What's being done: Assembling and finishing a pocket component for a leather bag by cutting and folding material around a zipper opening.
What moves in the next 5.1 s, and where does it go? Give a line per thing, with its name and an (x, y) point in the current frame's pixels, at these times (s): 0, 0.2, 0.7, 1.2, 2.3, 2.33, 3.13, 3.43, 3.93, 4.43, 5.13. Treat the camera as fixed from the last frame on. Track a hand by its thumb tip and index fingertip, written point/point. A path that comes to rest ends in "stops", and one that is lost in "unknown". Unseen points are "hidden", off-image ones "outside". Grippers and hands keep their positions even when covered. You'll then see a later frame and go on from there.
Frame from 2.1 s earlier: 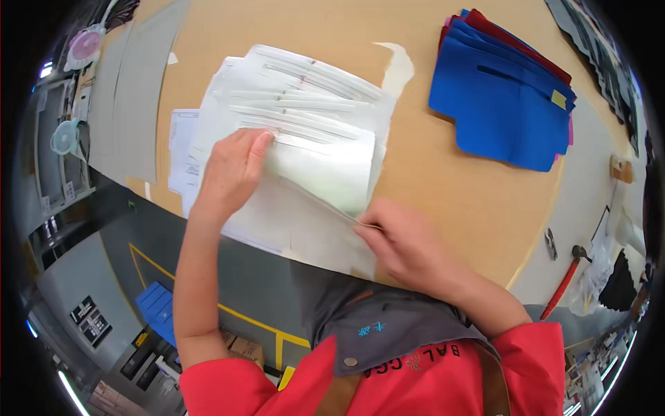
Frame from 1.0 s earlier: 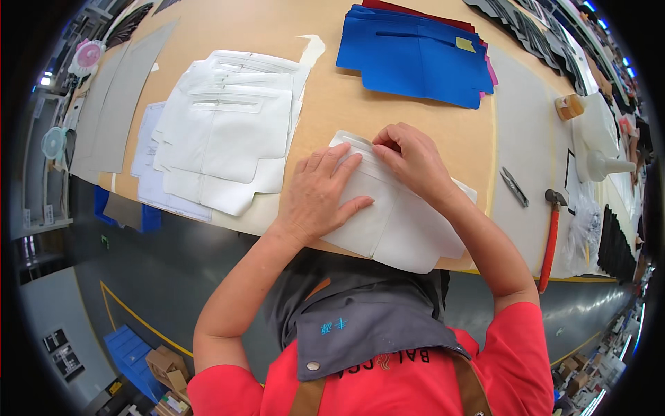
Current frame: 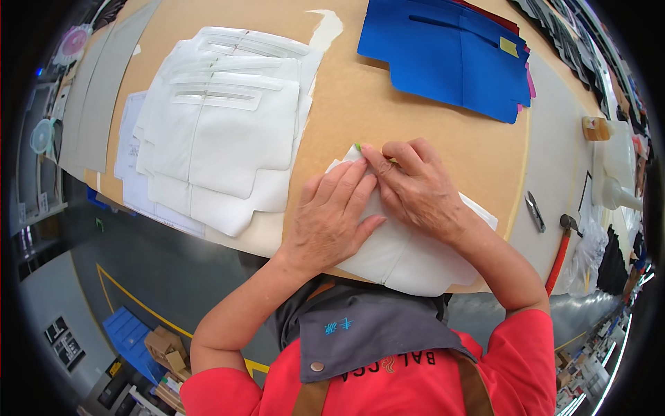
white leather pocket panel with green edge: (403, 237) (403, 239) (407, 233) (406, 232) (400, 236) (401, 235) (409, 240) (410, 241) (411, 245) (385, 225) (389, 226)
left hand: (378, 217)/(373, 172) (375, 215)/(372, 173) (383, 186)/(373, 148) (390, 190)/(385, 157) (410, 211)/(415, 178) (411, 212)/(415, 179) (415, 218)/(422, 186) (413, 218)/(425, 189) (413, 224)/(425, 189) (427, 228)/(431, 191) (440, 237)/(447, 202)
right hand: (387, 183)/(370, 150) (385, 177)/(364, 146) (410, 176)/(390, 159) (421, 187)/(406, 162) (438, 203)/(423, 186) (438, 204)/(423, 186) (441, 214)/(431, 195) (444, 215)/(436, 195) (447, 218)/(437, 201) (452, 214)/(442, 197) (464, 224)/(458, 210)

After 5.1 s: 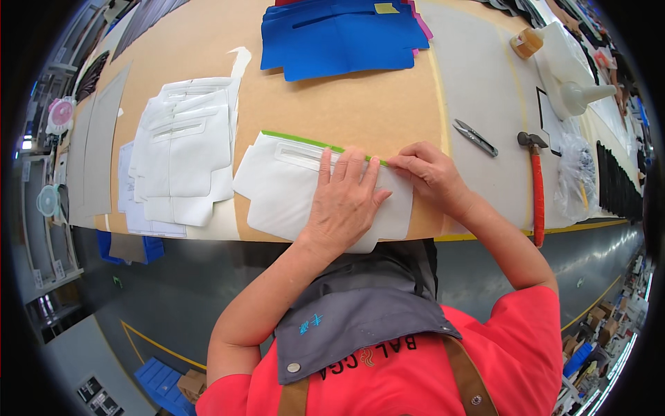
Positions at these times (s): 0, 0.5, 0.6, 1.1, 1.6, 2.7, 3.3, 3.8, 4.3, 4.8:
white leather pocket panel with green edge: (327, 194) (338, 205) (347, 209) (358, 191) (361, 179) (360, 182) (361, 183) (361, 181) stops
metal thread snips: (476, 138) (476, 138) (476, 138) (476, 138) (476, 138) (473, 137) (373, 129) (364, 145) (370, 137) (357, 173)
left hand: (382, 192)/(373, 157) (372, 186)/(364, 155) (343, 163)/(334, 142) (318, 169)/(308, 161) (325, 164)/(324, 160) (322, 167)/(321, 167) (329, 183)/(328, 174) (326, 162)/(330, 168) (318, 156)/(324, 162) (324, 159)/(331, 166)
right hand: (406, 175)/(390, 163) (410, 163)/(394, 154) (408, 140)/(395, 135) (380, 142)/(359, 127) (351, 175)/(358, 165) (470, 140)/(475, 122) (362, 142)/(359, 152) (353, 154)/(360, 161) (360, 146)/(357, 154) (367, 187)/(363, 162)

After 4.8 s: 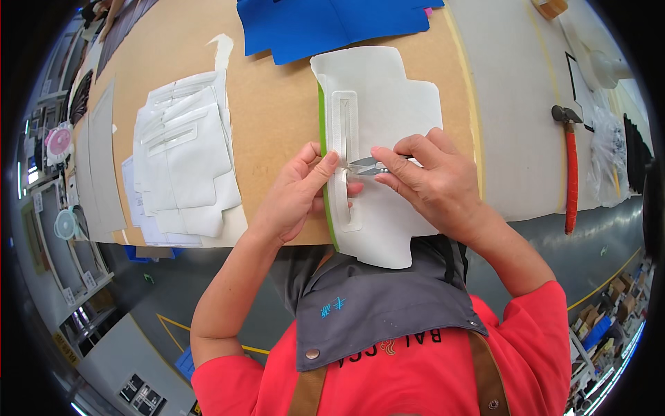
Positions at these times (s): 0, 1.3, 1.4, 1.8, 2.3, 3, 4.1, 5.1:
white leather pocket panel with green edge: (380, 166) (384, 168) (382, 169) (380, 164) (384, 170) (387, 162) (392, 153) (391, 153)
metal thread snips: (374, 165) (414, 123) (405, 139) (410, 136) (411, 142) (395, 90) (371, 180) (368, 179)
left hand: (335, 151)/(345, 154) (340, 153)/(349, 161) (334, 154)/(344, 162) (305, 138)/(318, 146) (339, 109)/(344, 121) (325, 163)/(337, 156) (343, 179)/(352, 160) (342, 179)/(353, 161)
right hand: (387, 179)/(380, 152) (380, 120)/(399, 145) (374, 127)/(400, 149) (378, 127)/(399, 149) (379, 133)/(385, 156) (370, 103)/(370, 113) (388, 175)/(382, 192) (388, 176)/(383, 187)

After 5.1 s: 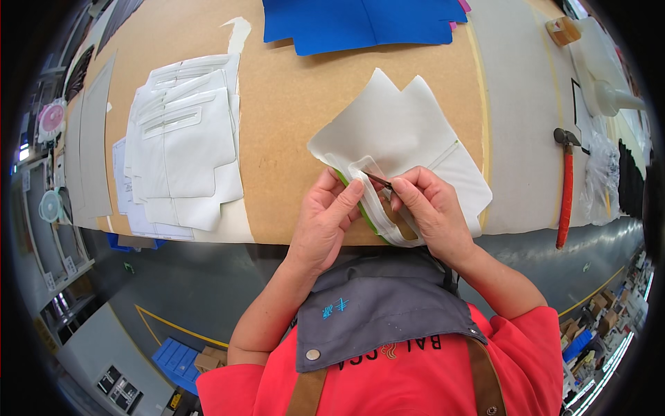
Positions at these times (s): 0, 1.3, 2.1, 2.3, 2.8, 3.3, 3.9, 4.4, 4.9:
white leather pocket panel with green edge: (405, 159) (396, 143) (399, 149) (398, 150) (399, 151) (398, 151) (389, 173) (400, 193) (396, 200)
metal thread snips: (382, 183) (416, 178) (397, 208) (398, 207) (398, 208) (398, 208) (490, 196) (431, 180) (403, 129)
left hand: (355, 180)/(365, 163) (356, 196)/(360, 175) (367, 206)/(358, 186) (369, 208)/(360, 188) (372, 209)/(367, 193) (373, 210)/(367, 196) (346, 127)/(342, 100) (331, 140)/(305, 102) (340, 175)/(308, 120)
right hand: (400, 181)/(392, 192) (438, 176)/(414, 168) (417, 210)/(407, 214) (416, 209)/(406, 213) (415, 211)/(412, 217) (414, 211)/(412, 217) (444, 200)/(448, 192) (420, 183)/(408, 163) (389, 152)/(406, 143)

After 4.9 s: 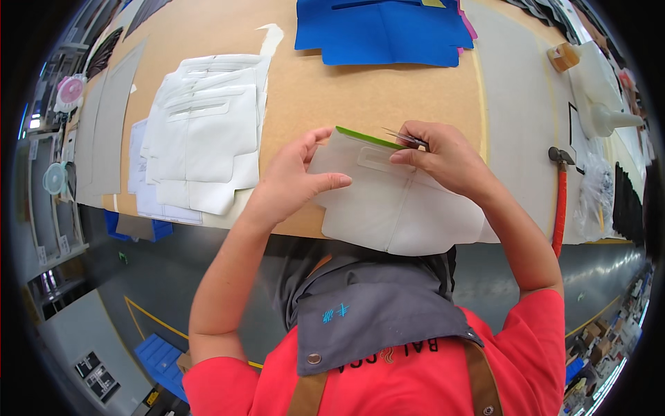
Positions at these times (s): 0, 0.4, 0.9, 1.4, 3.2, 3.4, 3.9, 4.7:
metal thread snips: (410, 139) (408, 149) (413, 134) (412, 171) (410, 172) (425, 168) (399, 197) (399, 196)
left hand: (351, 174)/(326, 124) (368, 183)/(361, 175) (372, 178)/(366, 168) (379, 185)/(372, 173) (380, 190)/(376, 176) (378, 192)/(374, 179) (374, 192)/(372, 186) (380, 195)/(374, 191)
right hand: (396, 159)/(412, 153) (396, 162)/(404, 161) (415, 149)/(413, 133) (414, 176)/(416, 176) (405, 173)/(411, 178) (415, 174)/(415, 176) (415, 202)/(400, 208) (413, 200)/(400, 209)

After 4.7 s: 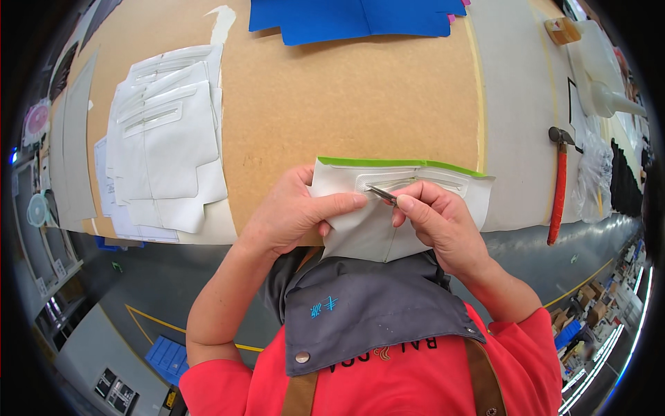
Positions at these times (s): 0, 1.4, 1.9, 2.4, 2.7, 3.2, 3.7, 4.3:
white leather pocket panel with green edge: (395, 213) (381, 200) (384, 196) (382, 196) (382, 198) (376, 192) (376, 201) (384, 209)
metal thread snips: (387, 197) (527, 120) stops
left hand: (364, 196)/(357, 187) (299, 169)/(285, 136) (333, 164)/(318, 154) (321, 157)/(315, 157) (316, 160)/(313, 162) (305, 155)/(274, 122) (328, 165)/(315, 142) (338, 187)/(325, 147)
right hand: (403, 198)/(388, 205) (477, 170)/(496, 139) (459, 169)/(469, 165) (457, 168)/(467, 165) (457, 171)/(467, 167) (408, 166)/(413, 129) (348, 172)/(350, 149) (349, 175)/(352, 172)

